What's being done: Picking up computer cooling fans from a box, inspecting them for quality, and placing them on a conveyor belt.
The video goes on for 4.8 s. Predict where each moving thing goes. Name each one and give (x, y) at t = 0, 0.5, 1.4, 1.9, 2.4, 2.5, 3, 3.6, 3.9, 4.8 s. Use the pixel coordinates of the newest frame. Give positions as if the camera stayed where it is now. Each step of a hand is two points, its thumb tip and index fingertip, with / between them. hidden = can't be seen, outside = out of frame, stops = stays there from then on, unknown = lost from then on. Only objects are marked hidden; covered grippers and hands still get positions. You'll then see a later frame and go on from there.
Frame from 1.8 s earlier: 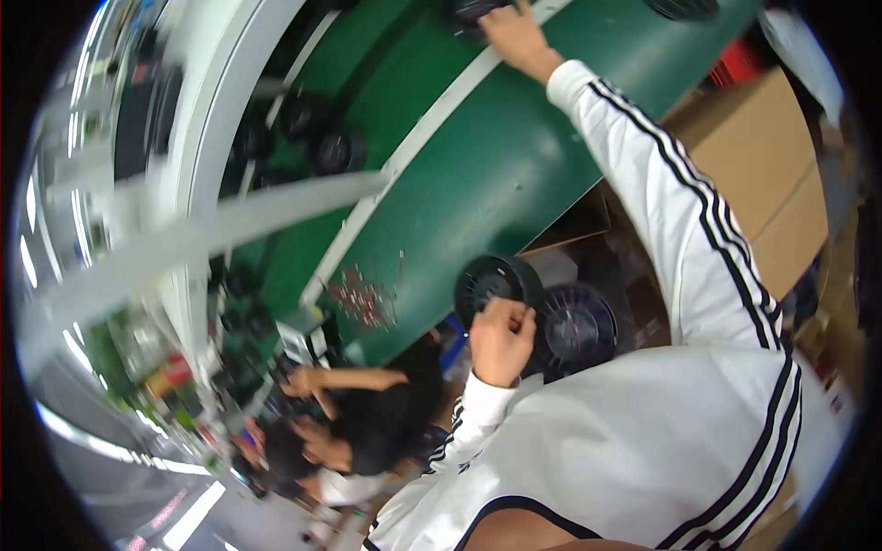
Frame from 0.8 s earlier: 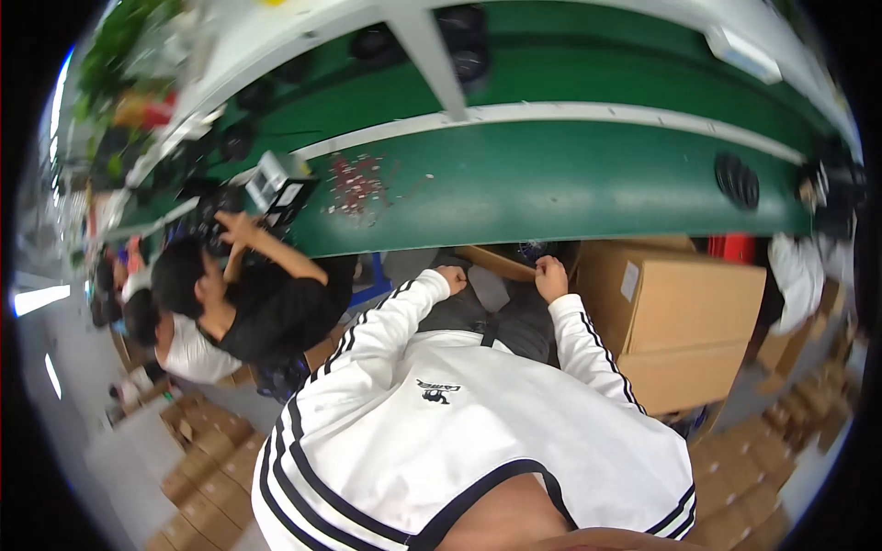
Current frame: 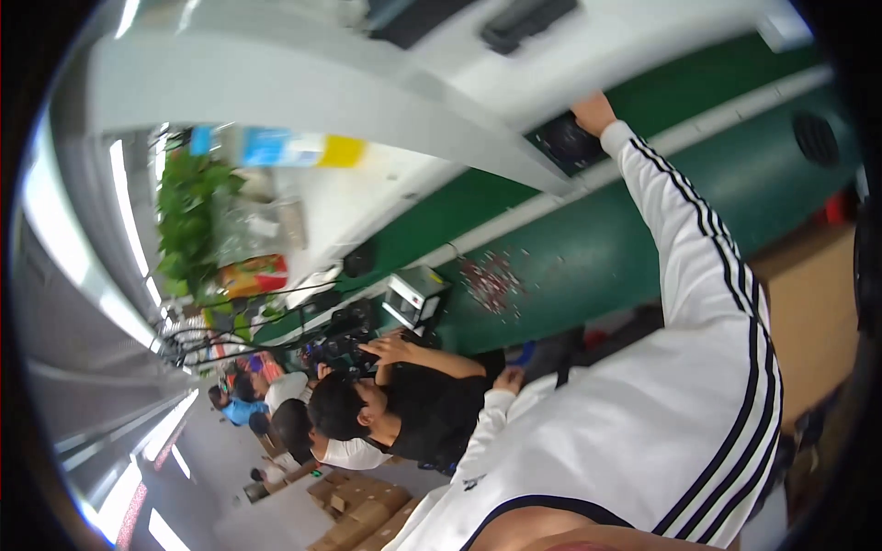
pair of black fans: (568, 141) (670, 344) hidden hidden hidden hidden hidden hidden hidden hidden
large cardboard box: (813, 310) (813, 310) (814, 347) (820, 382) (809, 335) (808, 330) (789, 340) (795, 341) stops
left hand: (522, 371)/(522, 367) (534, 347)/(532, 342) (744, 346)/(771, 334) (776, 333)/(793, 331) (720, 156)/(707, 142) (720, 168)/(710, 156) (695, 243)/(692, 240) (753, 263)/(752, 231) (788, 270)/(782, 232) (813, 252)/(808, 222)
right hand: (589, 114)/(579, 96) (663, 338)/(668, 336) (742, 376)/(766, 376) (747, 440)/(757, 446) (742, 460)/(739, 482) (758, 437)/(762, 458) (772, 404)/(780, 420) (772, 408)/(780, 420) (771, 405)/(774, 417) (774, 398)/(772, 410)

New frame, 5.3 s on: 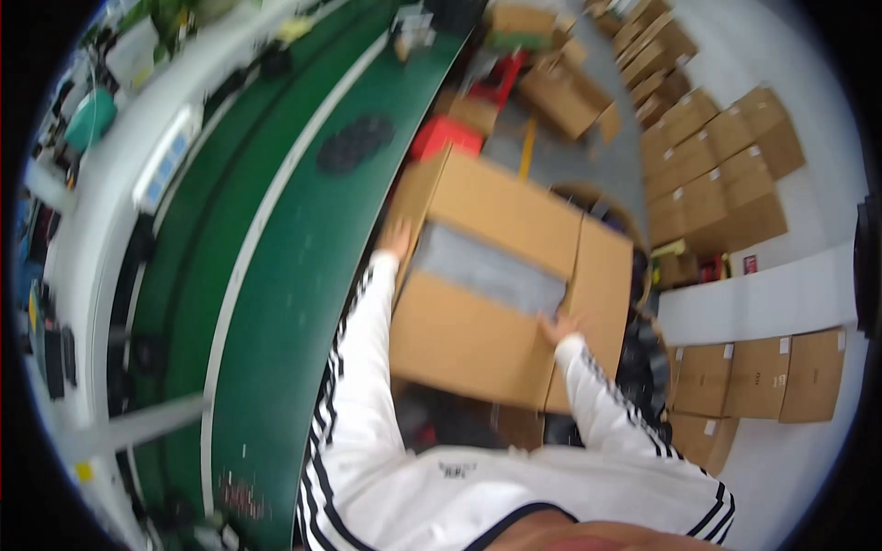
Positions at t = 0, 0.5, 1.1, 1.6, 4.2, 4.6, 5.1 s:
large cardboard box: (496, 275) (495, 278) (486, 278) (482, 307) (461, 333) (467, 292) (457, 349)
red plastic stool: hidden hidden hidden (414, 458) (374, 413) (367, 405) (355, 391)
left hand: (417, 220)/(407, 207) (412, 359)/(404, 365) (367, 441)/(366, 443) (419, 473)/(415, 471) outside (254, 451)/(232, 443) (333, 327)/(319, 322)
right hand: (536, 315)/(557, 309) (538, 319)/(562, 307) (490, 288)/(500, 272) (512, 284)/(523, 272) (477, 242)/(487, 227) (512, 252)/(514, 247) (483, 225)/(495, 222)

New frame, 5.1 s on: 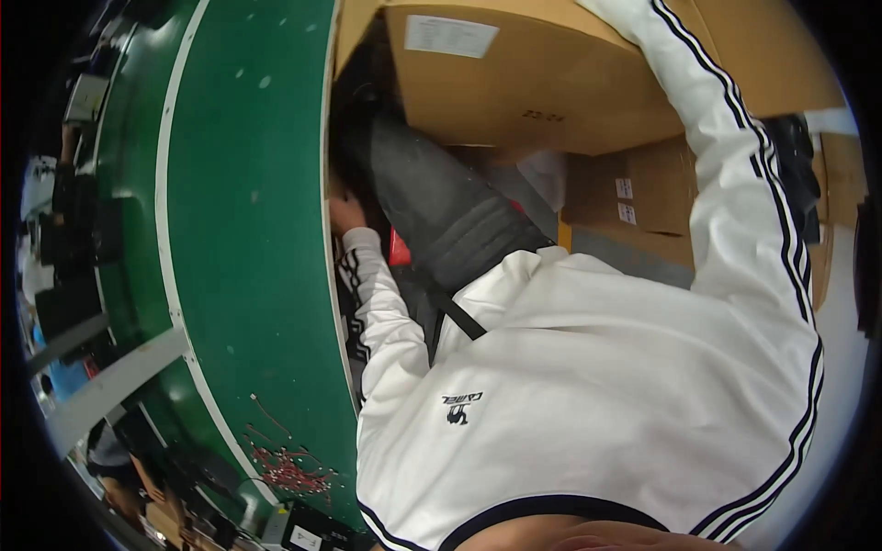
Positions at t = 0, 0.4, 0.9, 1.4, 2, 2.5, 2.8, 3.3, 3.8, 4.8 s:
large cardboard box: (551, 76) (543, 79) (466, 255) stops
pair of black fans: hidden hidden (75, 252) (75, 252) (123, 336) (366, 158) (466, 293) hidden hidden (360, 259)
left hand: (347, 191)/(327, 193) (361, 255)/(358, 256) (488, 254)/(481, 235) (317, 134)/(320, 135) (332, 114)/(335, 114) (230, 157)/(236, 155) (226, 203)/(229, 201) (251, 223)/(253, 219) (253, 246)/(256, 241) (398, 337)/(397, 327)
right hand: outside outside outside (128, 236)/(121, 231) (127, 273)/(124, 257) (302, 153)/(278, 145) (465, 259)/(458, 255) (355, 236)/(342, 237) (338, 282)/(324, 285) (352, 274)/(339, 265)

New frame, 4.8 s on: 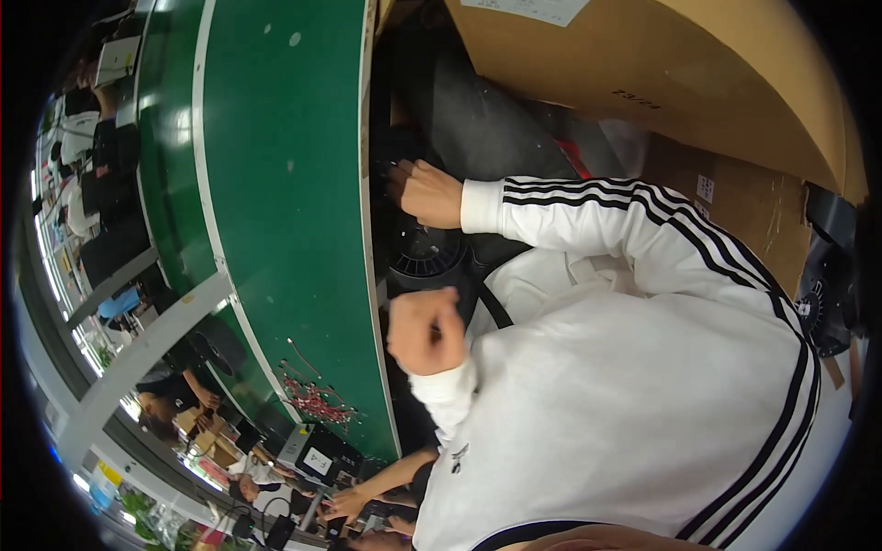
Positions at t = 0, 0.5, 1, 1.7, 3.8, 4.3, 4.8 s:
large cardboard box: (689, 76) (689, 76) outside (688, 90) (735, 120) (646, 31) (677, 33)
white foam sheet: hidden hidden hidden hidden (664, 224) (714, 443) (689, 434)
left hand: (443, 302)/(445, 293) (468, 237)/(477, 219) outside (579, 70)/outside (714, 199)/(761, 122) outside (571, 47)/outside
right hand: (410, 207)/(398, 196) (481, 210)/(472, 206) unknown

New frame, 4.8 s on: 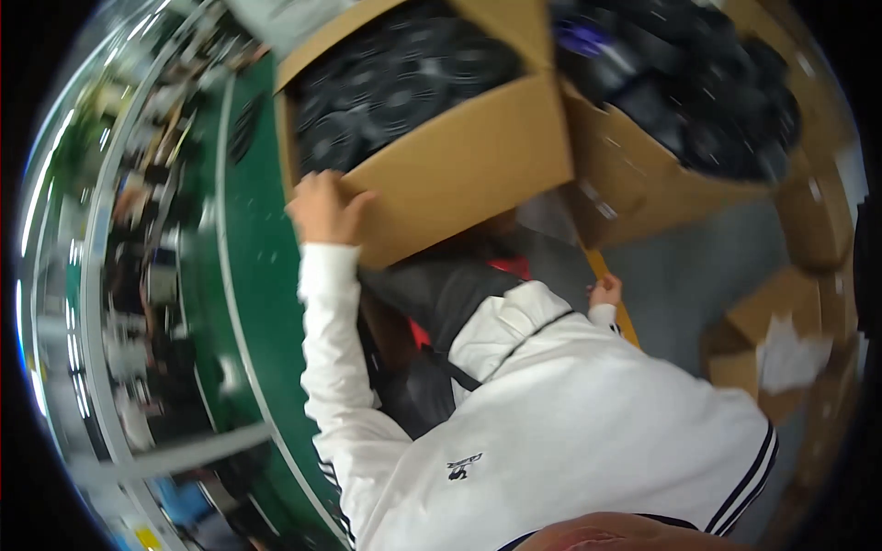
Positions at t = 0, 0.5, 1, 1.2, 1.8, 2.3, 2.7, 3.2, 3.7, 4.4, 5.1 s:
large cardboard box: (427, 131) (414, 151) (446, 141) stops
stack of black fan grilles: (331, 142) (331, 142) (364, 153) (358, 152) (315, 151) (271, 274) (282, 239) (285, 243) (277, 249) (287, 257) (287, 257)
stack of black fan grilles: (402, 110) (403, 109) (419, 108) (410, 102) (404, 96) (270, 193) (281, 195) stops
stack of black fan grilles: (247, 128) (247, 128) (247, 128) (247, 128) (247, 128) (247, 128) (266, 125) (251, 185) (243, 201) stops
stack of black fan grilles: hidden (292, 122) (292, 122) (292, 122) (292, 122) (292, 122) (292, 122) (292, 122) (292, 122) (359, 126) (213, 244)
stack of black fan grilles: hidden (344, 80) (344, 80) (344, 80) (344, 80) hidden hidden hidden (396, 71) (430, 94) (321, 68)
left hand: (370, 196)/(339, 178) (366, 192)/(340, 180) (353, 129)/(325, 130) (352, 131)/(325, 132) (306, 159)/(298, 134) (263, 279)/(246, 288) (292, 247)/(251, 256) (292, 248)/(249, 256) (265, 248)/(236, 250) (367, 123)/(333, 112) (208, 247)/(200, 256)
right hand: (606, 281)/(610, 276) (418, 94)/(413, 66) (422, 117)/(411, 82) (411, 94)/(397, 76) (405, 87)/(386, 76) (253, 172)/(258, 172) (246, 124)/(250, 102) (235, 199)/(234, 176) (361, 65)/(379, 51) (414, 105)/(414, 60) (314, 46)/(313, 40)

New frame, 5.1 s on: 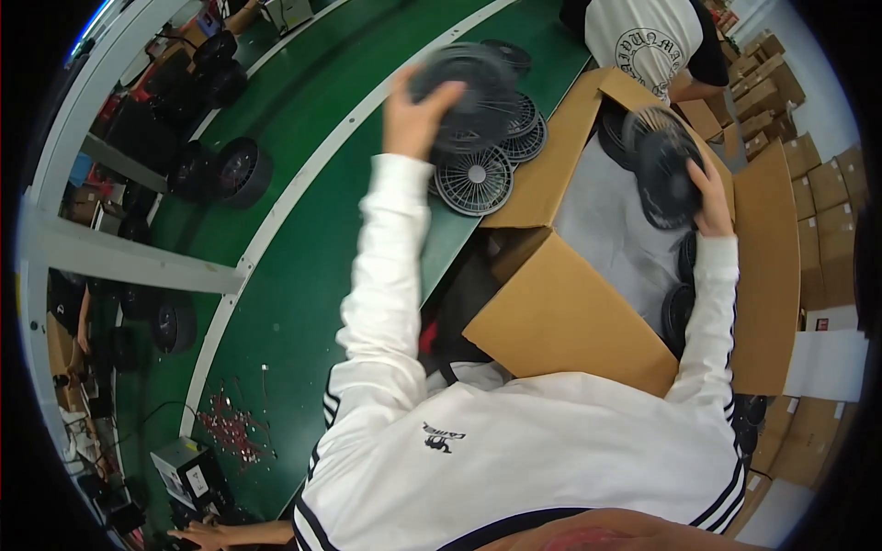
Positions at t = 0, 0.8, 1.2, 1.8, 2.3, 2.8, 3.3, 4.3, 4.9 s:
stack of black fan grilles: (462, 96) (390, 154) (399, 173) stops
stack of black fan grilles: (664, 165) (531, 97) (531, 97) (531, 97) (531, 97) (531, 97) (531, 97) hidden hidden
stack of black fan grilles: hidden hidden (687, 198) (660, 189) (639, 203) (632, 206) (549, 103) hidden hidden
single black fan grille: hidden hidden hidden hidden hidden hidden hidden (397, 264) (393, 297)
black fan with purple blades: (235, 182) (235, 182) (235, 182) (235, 182) (235, 182) (235, 182) (235, 182) (235, 182) (277, 264)
left hand: (459, 94)/(427, 74) (359, 131)/(347, 121) (343, 154)/(333, 143) (329, 231)/(319, 219) (350, 229)/(341, 219) (375, 224)/(368, 214) (382, 222)/(380, 214) (306, 192)/(301, 181) (317, 145)/(314, 132)
right hand: (684, 159)/(678, 139) (628, 114)/(634, 113) (684, 203)/(696, 207) (667, 169)/(689, 161) (641, 179)/(661, 167) (629, 186)/(650, 166) (576, 76)/(580, 72) (410, 234)/(411, 220) (421, 333)/(388, 314)

